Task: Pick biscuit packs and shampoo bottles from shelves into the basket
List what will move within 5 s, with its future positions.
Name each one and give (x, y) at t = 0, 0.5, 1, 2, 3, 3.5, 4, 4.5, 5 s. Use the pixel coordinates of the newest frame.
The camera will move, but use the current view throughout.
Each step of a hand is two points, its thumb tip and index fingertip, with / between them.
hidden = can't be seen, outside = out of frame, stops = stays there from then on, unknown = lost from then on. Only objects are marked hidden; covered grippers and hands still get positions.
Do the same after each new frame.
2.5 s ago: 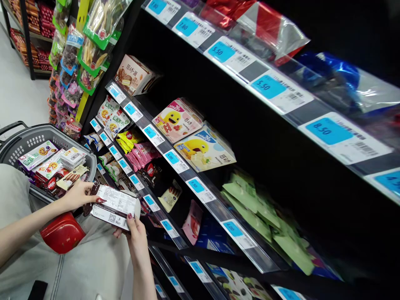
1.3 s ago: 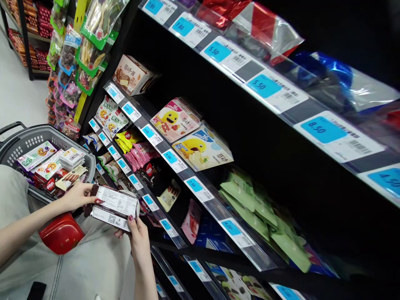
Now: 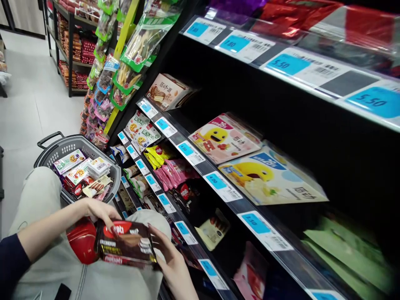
dark brown Nabati wafer pack: (126, 243) (95, 206) (80, 190) hidden hidden hidden hidden hidden hidden
dark brown Nabati wafer pack: hidden hidden hidden (168, 228) (137, 215) (136, 219) (142, 236) (135, 223) (132, 202)
right hand: (150, 247)/(148, 228) (153, 241)/(147, 232) (179, 218)/(179, 212) (191, 246)/(190, 253) (154, 230)/(152, 226) (158, 232)/(158, 247) (158, 220)/(167, 234) (147, 196)/(146, 196) (146, 213)/(141, 209)

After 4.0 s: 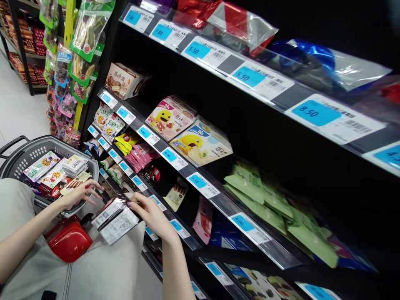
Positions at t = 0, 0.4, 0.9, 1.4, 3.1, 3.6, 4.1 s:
dark brown Nabati wafer pack: (116, 219) (110, 209) (106, 191) (106, 192) hidden (57, 190) hidden
left hand: (91, 185)/(101, 191) (106, 215)/(108, 201) (104, 199)/(104, 187) (106, 199)/(105, 187) unknown
right hand: (127, 201)/(136, 210) (117, 182)/(116, 183) (119, 198)/(116, 196) (120, 198)/(116, 197) (125, 216)/(121, 208) (133, 216)/(129, 209) (148, 171)/(158, 170)

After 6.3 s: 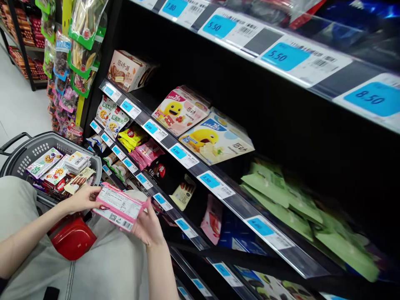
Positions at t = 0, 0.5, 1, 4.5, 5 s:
pink Nabati wafer pack: (120, 207) (114, 204) (115, 204) (67, 180) (67, 180)
pink Nabati wafer pack: hidden hidden hidden (144, 218) (134, 222)
right hand: (146, 196)/(119, 200) (130, 206)/(124, 202) (130, 206)/(124, 201) (165, 220)/(139, 213) (173, 214)/(131, 215)

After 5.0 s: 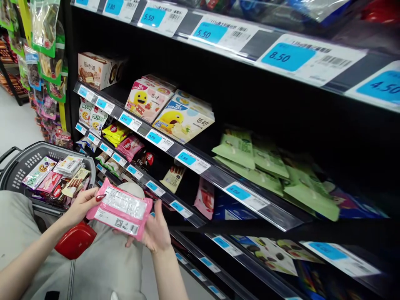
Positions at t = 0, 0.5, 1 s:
pink Nabati wafer pack: (120, 210) (117, 208) (113, 242)
left hand: (102, 196)/(98, 203) (97, 193)/(91, 203) (91, 194)/(104, 198)
right hand: (155, 197)/(118, 205) (140, 207)/(127, 208) (134, 248)/(126, 242)

